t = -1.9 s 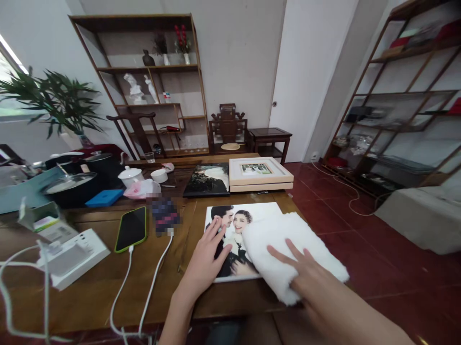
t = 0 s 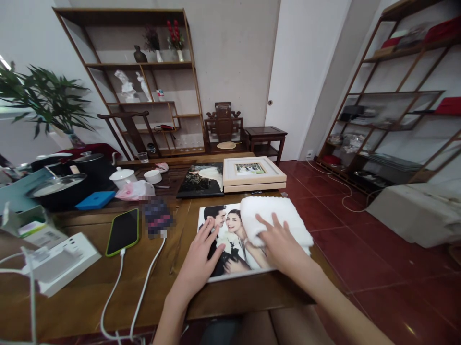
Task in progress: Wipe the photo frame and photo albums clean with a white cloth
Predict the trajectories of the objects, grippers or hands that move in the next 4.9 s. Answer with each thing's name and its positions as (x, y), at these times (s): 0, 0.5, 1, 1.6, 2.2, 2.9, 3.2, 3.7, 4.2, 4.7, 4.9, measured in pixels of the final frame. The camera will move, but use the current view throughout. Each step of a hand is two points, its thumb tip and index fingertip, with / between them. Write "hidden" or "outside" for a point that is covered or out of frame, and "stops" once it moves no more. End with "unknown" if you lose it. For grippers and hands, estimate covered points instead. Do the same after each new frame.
white folded cloth: (274, 222) (285, 259) (267, 213) (267, 220) (279, 250) (272, 222) (270, 221) (273, 246) (274, 227) (274, 222) (272, 237)
right hand: (276, 247)/(261, 243) (273, 284)/(261, 286) (267, 235)/(254, 233) (275, 248)/(257, 246) (290, 293)/(268, 287) (280, 250)/(262, 248) (277, 245)/(260, 242) (283, 284)/(262, 282) (274, 254)/(260, 251) (267, 243)/(257, 239) (264, 263)/(254, 263)

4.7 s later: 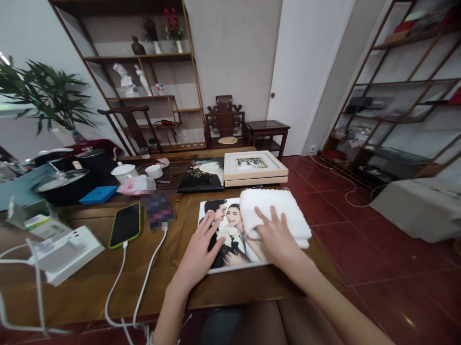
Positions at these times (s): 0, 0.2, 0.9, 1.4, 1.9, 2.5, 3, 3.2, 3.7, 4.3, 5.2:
white folded cloth: (274, 216) (272, 231) (279, 238) (269, 204) (286, 243) (285, 236) (265, 203) (264, 208) (252, 218) (264, 258) (280, 235)
left hand: (223, 237)/(223, 218) (223, 237)/(222, 218) (223, 237)/(221, 218) (222, 238)/(222, 218) (223, 237)/(222, 217) (222, 236)/(221, 218) (222, 238)/(223, 219) (222, 237)/(220, 216) (219, 234)/(220, 216) (213, 233)/(218, 215) (222, 237)/(222, 219)
right hand: (267, 236)/(257, 233) (263, 255)/(253, 255) (278, 267)/(262, 265) (271, 223)/(257, 220) (289, 275)/(271, 273) (286, 265)/(270, 265) (271, 222)/(255, 221) (268, 232)/(251, 231) (254, 242)/(239, 238) (275, 304)/(256, 304) (286, 268)/(266, 266)

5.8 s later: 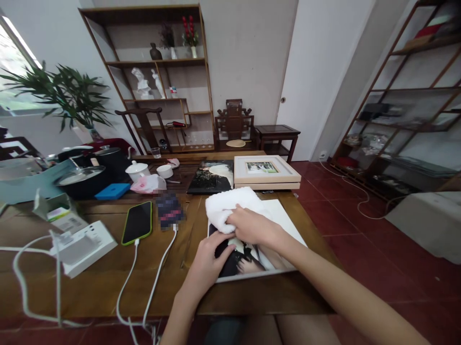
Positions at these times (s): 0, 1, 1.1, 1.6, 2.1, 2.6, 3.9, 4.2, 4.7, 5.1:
white folded cloth: (234, 208) (279, 210) (278, 208) (288, 244) (290, 246) (272, 209) (295, 275) (286, 226) (291, 234) (289, 244)
left hand: (235, 245)/(240, 237) (233, 242)/(231, 222) (233, 242)/(231, 222) (233, 241)/(231, 221) (229, 238)/(231, 220) stops
right hand: (240, 228)/(230, 231) (286, 232)/(267, 229) (282, 230)/(265, 226) (301, 286)/(275, 279) (291, 284)/(275, 279) (278, 232)/(260, 228) (306, 327)/(282, 317) (296, 251)/(274, 250) (300, 269)/(279, 264) (299, 283)/(275, 275)

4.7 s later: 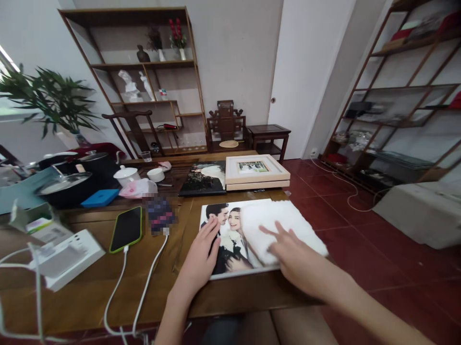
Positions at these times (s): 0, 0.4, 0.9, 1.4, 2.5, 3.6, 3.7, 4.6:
white folded cloth: (281, 231) (279, 241) (265, 229) (256, 219) (255, 222) (267, 267) (280, 247) (262, 204)
left hand: (219, 238)/(222, 223) (219, 239)/(223, 222) (219, 238)/(224, 222) (220, 239)/(224, 222) (217, 238)/(223, 222) (207, 231)/(212, 218) (219, 237)/(217, 222) (225, 242)/(226, 232)
right hand: (289, 264)/(270, 261) (288, 278)/(266, 272) (266, 261)/(252, 256) (255, 242)/(242, 238) (248, 249)/(240, 246) (274, 307)/(254, 307) (290, 286)/(267, 284) (269, 220)/(258, 225)

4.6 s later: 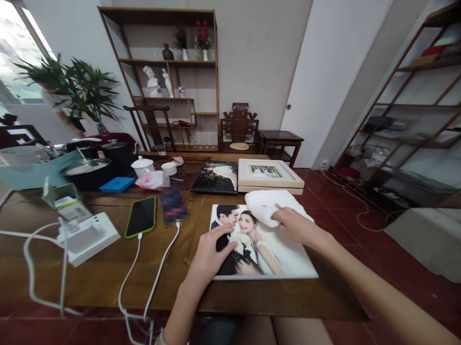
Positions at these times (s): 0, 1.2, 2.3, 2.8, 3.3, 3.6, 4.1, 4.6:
white folded cloth: (276, 208) (309, 275) hidden (283, 222) (282, 226) (280, 219) (282, 228) (299, 274)
right hand: (283, 225)/(270, 229) (318, 320)/(300, 322) unknown

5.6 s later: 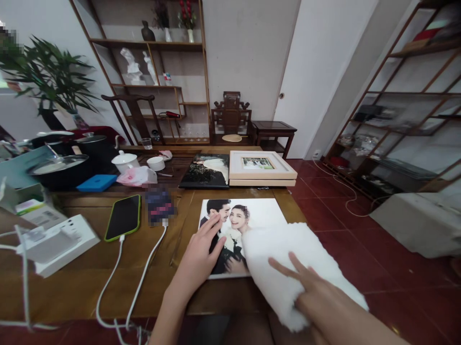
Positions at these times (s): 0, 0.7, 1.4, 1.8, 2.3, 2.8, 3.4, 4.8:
white folded cloth: (297, 271) (294, 271) (268, 219) (279, 254) (269, 247) (257, 210) (288, 244) (221, 203)
left hand: (224, 237)/(226, 221) (224, 237)/(226, 221) (225, 237)/(226, 221) (225, 237)/(225, 220) (223, 236)/(226, 220) (221, 236)/(226, 222) (219, 235)/(226, 220) (229, 244)/(232, 237)
right hand: (311, 317)/(286, 315) (299, 316)/(283, 315) (268, 248)/(255, 244) (281, 296)/(264, 292) (268, 284)/(257, 287) (255, 231)/(243, 229) (306, 281)/(279, 277) (227, 223)/(218, 227)

